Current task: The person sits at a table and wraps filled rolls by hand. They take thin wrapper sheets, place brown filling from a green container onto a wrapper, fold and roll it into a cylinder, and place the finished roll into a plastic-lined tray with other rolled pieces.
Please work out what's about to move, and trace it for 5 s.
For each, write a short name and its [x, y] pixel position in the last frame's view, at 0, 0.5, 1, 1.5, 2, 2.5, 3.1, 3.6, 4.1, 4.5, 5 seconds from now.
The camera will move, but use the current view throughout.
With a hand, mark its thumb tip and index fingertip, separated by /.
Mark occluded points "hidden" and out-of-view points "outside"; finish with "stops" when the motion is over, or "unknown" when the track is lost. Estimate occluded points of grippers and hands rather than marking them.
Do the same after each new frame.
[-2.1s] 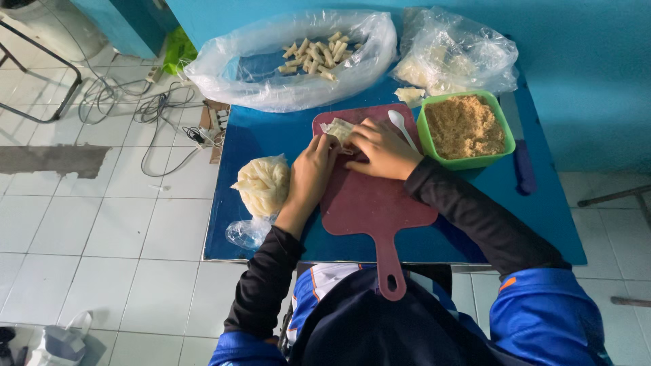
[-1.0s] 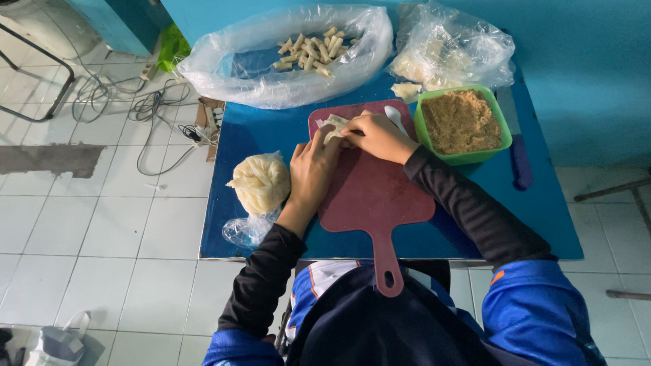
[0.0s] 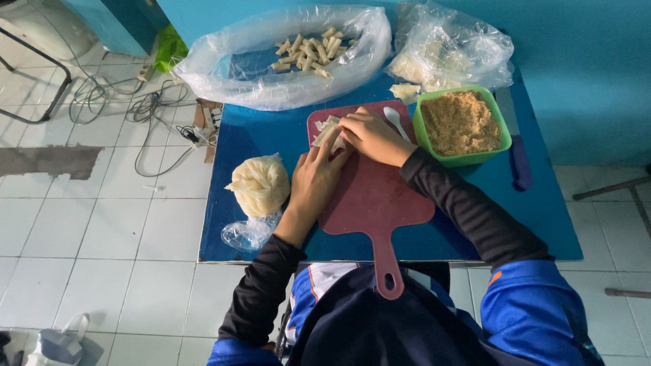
thin pale wrapper sheet: [335, 138] [334, 138] [339, 137] [336, 137] [340, 138] [339, 138] [338, 137] [338, 140] [338, 139] [335, 131] [354, 111]
left hand: [333, 165]/[348, 149] [335, 166]/[350, 148] [334, 143]/[327, 134] [335, 145]/[333, 143] [332, 154]/[335, 145] [336, 146]/[332, 139] [331, 146]/[333, 136] [337, 142]/[330, 137] [331, 145]/[330, 128] [322, 149]/[316, 124] [326, 146]/[323, 142]
right hand: [342, 136]/[341, 129] [342, 130]/[343, 128] [343, 140]/[343, 135] [348, 143]/[346, 135] [353, 149]/[349, 140] [346, 142]/[346, 134] [348, 142]/[341, 133] [346, 143]/[346, 134] [346, 141]/[338, 129] [342, 134]/[338, 125] [357, 110]/[361, 109]

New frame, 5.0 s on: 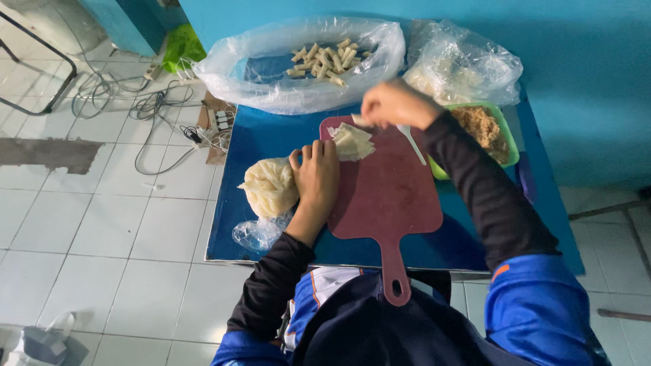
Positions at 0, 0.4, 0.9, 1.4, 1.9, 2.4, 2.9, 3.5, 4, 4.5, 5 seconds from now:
thin pale wrapper sheet: [352, 143] [353, 142] [349, 145] [360, 167] [356, 168] [347, 173] [350, 174] [352, 172] stops
left hand: [332, 153]/[329, 149] [349, 159]/[347, 150] [348, 160]/[347, 155] [357, 180]/[353, 169] [335, 175]/[321, 175] [337, 177]/[327, 181] [342, 174]/[333, 174] [344, 175]/[337, 169] [347, 183]/[348, 172] [346, 192]/[356, 172] [342, 191]/[355, 177]
right hand: [364, 119]/[368, 119] [425, 91]/[417, 91] [448, 156]/[448, 144] [449, 151]/[451, 148] [446, 126]/[452, 126] [352, 176]/[350, 169] [354, 173]/[355, 167] [357, 168]/[360, 160] [373, 166]/[378, 159] [359, 166]/[362, 158] [357, 172]/[357, 165]

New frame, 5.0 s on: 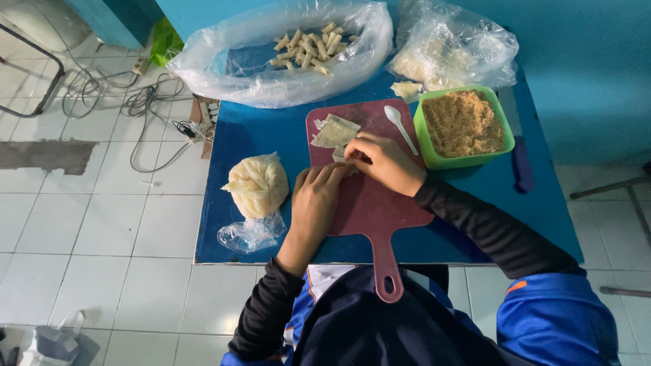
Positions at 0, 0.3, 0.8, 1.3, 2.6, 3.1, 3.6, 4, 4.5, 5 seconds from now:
left hand: [336, 183]/[348, 168] [336, 185]/[348, 170] [332, 185]/[344, 170] [337, 171]/[339, 165] [340, 168]/[340, 161] [340, 175]/[342, 161] [340, 174]/[342, 163] [338, 175]/[343, 160] [334, 171]/[337, 158] [324, 167]/[321, 140]

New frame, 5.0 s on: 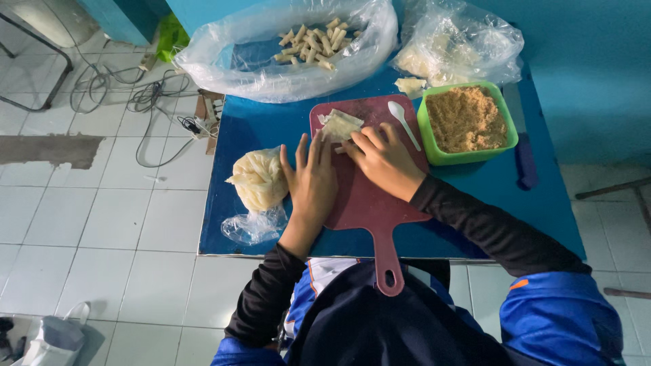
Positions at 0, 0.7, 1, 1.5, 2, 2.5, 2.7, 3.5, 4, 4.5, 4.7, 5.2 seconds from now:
thin pale wrapper sheet: [341, 126] [346, 123] [347, 126] [360, 166] [358, 167] [352, 170] [348, 169] [351, 167] [351, 166] [359, 167] [359, 167] [352, 166]
left hand: [327, 163]/[324, 136] [337, 135]/[340, 126] [337, 139]/[339, 133] [339, 176]/[343, 160] [342, 174]/[329, 172] [339, 171]/[327, 160] [340, 167]/[325, 164] [345, 174]/[332, 164] [342, 166]/[335, 162] [348, 168]/[345, 163] [352, 172]/[349, 169] [352, 172]/[345, 155]
right hand: [354, 159]/[349, 144] [380, 42]/[391, 40] [449, 105]/[438, 104] [442, 132]/[439, 125] [449, 121]/[454, 120] [354, 160]/[355, 156] [348, 172]/[347, 166] [359, 168]/[360, 162] [356, 166]/[359, 160] [375, 172]/[381, 164] [372, 170]/[379, 164] [361, 164]/[360, 155]

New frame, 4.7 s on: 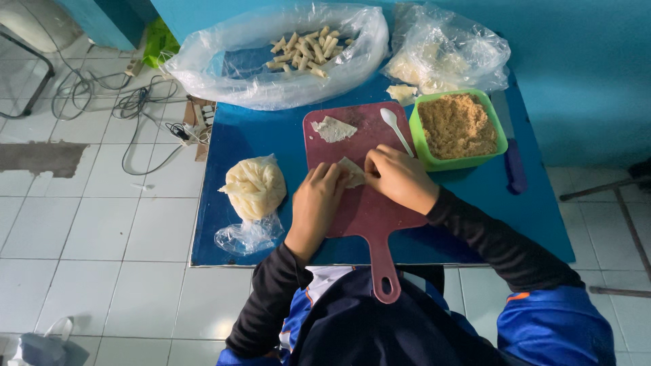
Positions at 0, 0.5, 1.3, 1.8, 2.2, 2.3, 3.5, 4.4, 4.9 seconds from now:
thin pale wrapper sheet: [352, 173] [346, 172] [345, 172] [345, 171] [345, 169] [344, 167] [344, 164] [339, 158] [336, 155]
left hand: [345, 178]/[342, 175] [345, 178]/[338, 161] [340, 177]/[335, 165] [336, 189]/[340, 181] [338, 175]/[335, 171] [338, 174]/[334, 169] [337, 174]/[338, 165] [337, 170]/[338, 153] [321, 146]/[320, 122]
right hand: [365, 176]/[371, 169] [353, 170]/[353, 161] [356, 181]/[349, 172] [360, 185]/[354, 178] [350, 191]/[351, 174] [350, 179]/[351, 171] [353, 173]/[349, 165] [352, 167]/[345, 154] [351, 164]/[343, 147]

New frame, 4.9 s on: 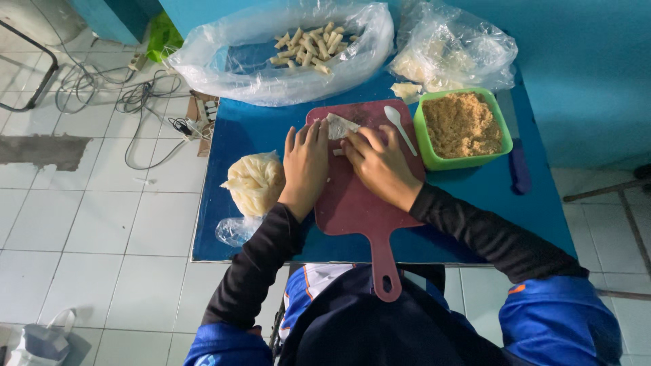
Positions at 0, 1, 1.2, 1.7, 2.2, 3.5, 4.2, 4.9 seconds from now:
thin pale wrapper sheet: [339, 153] [315, 43] hidden hidden hidden hidden hidden hidden
left hand: [324, 143]/[323, 118] [339, 137]/[339, 135] [332, 141]/[337, 132] [335, 136]/[338, 129] [313, 133]/[312, 114] [325, 123]/[316, 120] [312, 124]/[308, 122] [320, 129]/[316, 124]
right hand: [354, 162]/[346, 144] [355, 60]/[355, 31] [406, 63]/[413, 69] [449, 140]/[445, 131] [447, 133]/[448, 130] [451, 129]/[456, 126] [441, 99]/[447, 102] [337, 128]/[334, 124]

